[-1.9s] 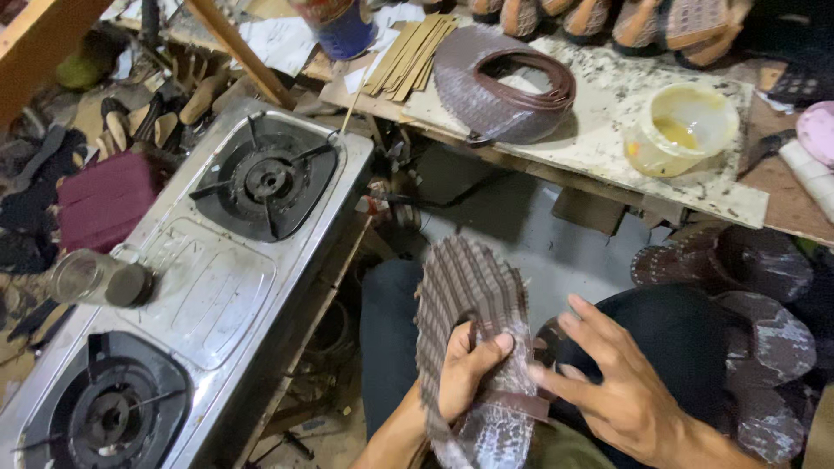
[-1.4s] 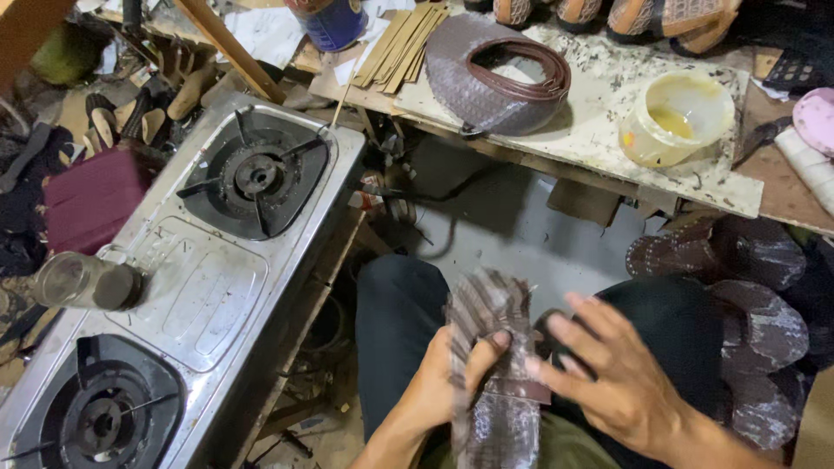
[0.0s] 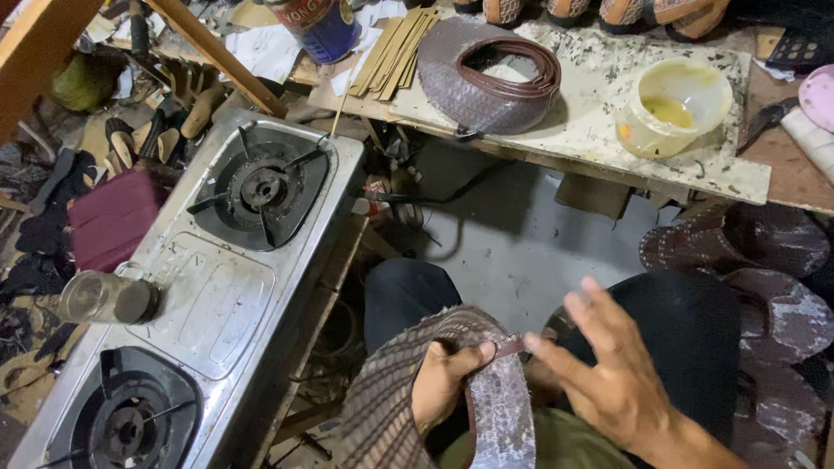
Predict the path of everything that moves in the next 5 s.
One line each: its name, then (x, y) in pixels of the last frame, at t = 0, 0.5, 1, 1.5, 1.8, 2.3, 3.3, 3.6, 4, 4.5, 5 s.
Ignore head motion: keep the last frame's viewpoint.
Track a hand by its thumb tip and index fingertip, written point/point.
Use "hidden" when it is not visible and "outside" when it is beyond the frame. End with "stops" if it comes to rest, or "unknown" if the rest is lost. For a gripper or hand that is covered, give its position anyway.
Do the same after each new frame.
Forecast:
brown woven shoe upper: (443, 384) (460, 387) (403, 354) (420, 358) (472, 354) (497, 369) (477, 353) (480, 363) (464, 349) (454, 368) (432, 335)
left hand: (490, 347)/(492, 339) (457, 334)/(469, 323) (397, 313)/(408, 304) (408, 314)/(430, 301) (480, 310)/(500, 299) (509, 328)/(528, 316) (478, 307)/(479, 275) (482, 305)/(490, 285) (460, 290)/(460, 260) (459, 315)/(471, 321) (439, 337)/(454, 330)
right hand: (553, 357)/(533, 336) (582, 331)/(539, 312) (637, 144)/(675, 99) (666, 133)/(685, 144) (558, 363)/(538, 315) (564, 342)/(543, 335) (553, 350)/(532, 320) (551, 349)/(519, 322) (547, 350)/(524, 345) (583, 263)/(589, 211) (622, 154)/(656, 122)

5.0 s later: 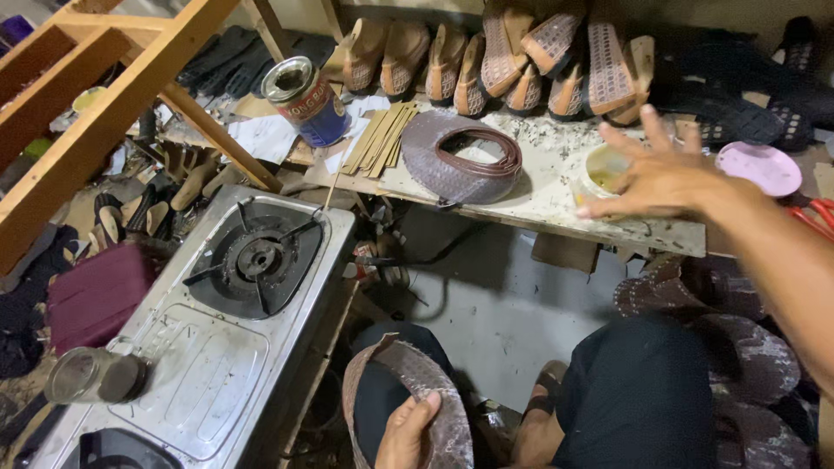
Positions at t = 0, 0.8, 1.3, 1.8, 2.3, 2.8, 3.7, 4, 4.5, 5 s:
brown woven shoe upper: (424, 397) (469, 426) (473, 433) (467, 433) (474, 436) (429, 428) (466, 448) (460, 462) (468, 456) (458, 452)
left hand: (431, 398)/(445, 391) (477, 372)/(495, 366) (482, 384)/(500, 382) (467, 368)/(485, 362) (480, 412)/(494, 403) (444, 425)/(450, 411) (492, 409)/(505, 421) (484, 412)/(485, 431) (491, 414)/(508, 413) (477, 405)/(493, 399)
right hand: (578, 220)/(602, 192) (543, 410)/(510, 385) (548, 402)/(518, 386) (544, 402)/(518, 398) (551, 361)/(542, 310) (578, 212)/(593, 184) (549, 415)/(517, 396) (552, 427)/(524, 418) (546, 404)/(519, 396) (538, 393)/(503, 388)

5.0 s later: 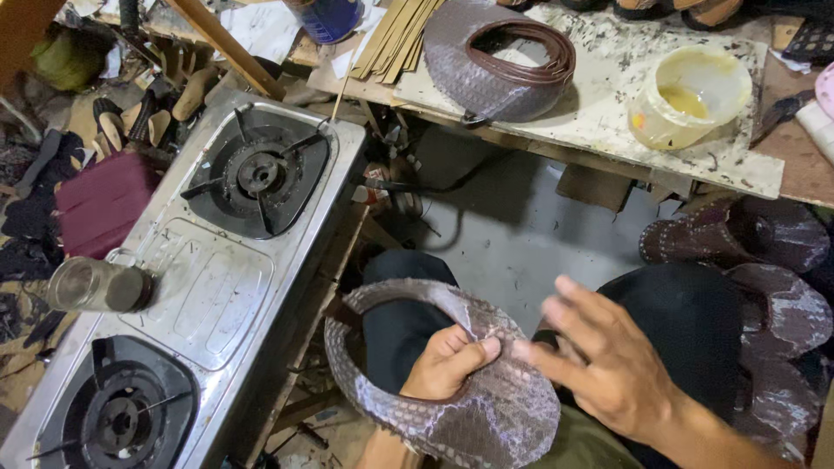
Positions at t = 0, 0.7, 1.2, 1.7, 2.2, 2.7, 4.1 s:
brown woven shoe upper: (467, 388) (449, 363) (433, 354) (456, 373) (457, 393) (451, 386) (420, 362)
left hand: (491, 344)/(509, 340) (472, 354)/(491, 345) (447, 351)/(461, 338) (488, 350)/(512, 342) (489, 375)/(514, 369) (474, 340)/(497, 336) (426, 328)/(444, 316)
right hand: (561, 340)/(524, 332) (629, 179)/(648, 120) (676, 91)/(702, 108) (565, 379)/(538, 344) (565, 384)/(537, 377) (563, 379)/(545, 366) (668, 159)/(690, 114)

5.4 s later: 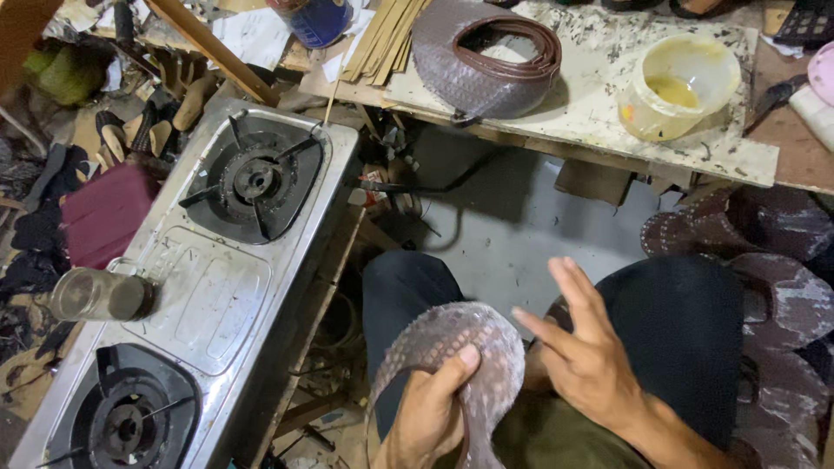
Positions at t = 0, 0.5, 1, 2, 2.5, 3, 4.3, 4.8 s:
brown woven shoe upper: (463, 371) (472, 399) (434, 341) outside outside outside hidden hidden
left hand: (468, 349)/(486, 332) (481, 379)/(489, 357) (415, 309)/(417, 287) (463, 351)/(464, 334) (477, 357)/(479, 339) (491, 356)/(495, 338) unknown
right hand: (550, 350)/(520, 321) (547, 348)/(507, 333) (506, 466)/(544, 354) outside outside outside unknown

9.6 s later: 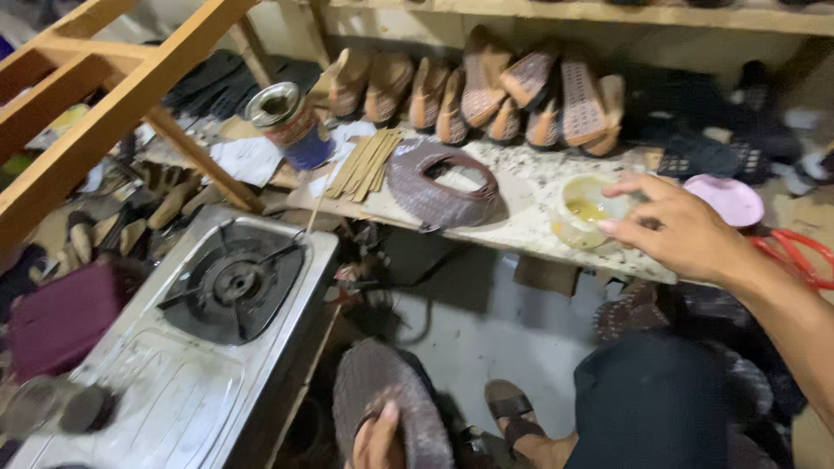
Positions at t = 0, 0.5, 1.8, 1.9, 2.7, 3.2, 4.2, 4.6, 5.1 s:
brown woven shoe upper: (388, 401) (441, 412) (436, 431) (441, 430) (395, 446) (405, 434) (440, 428) (432, 421) (414, 424)
left hand: (395, 388)/(395, 376) (453, 402)/(460, 376) (438, 404)/(447, 387) (459, 429)/(475, 415) (426, 426)/(437, 424) (427, 426)/(441, 425) (462, 416)/(477, 418) (449, 400)/(466, 400) (448, 430)/(450, 430)
right hand: (601, 236)/(614, 242) (515, 431)/(488, 409) (507, 450)/(492, 395) (501, 449)/(486, 374) (521, 242)/(540, 184) (565, 230)/(581, 228) (522, 429)/(489, 417) (520, 435)/(486, 434) (532, 354)/(528, 310)

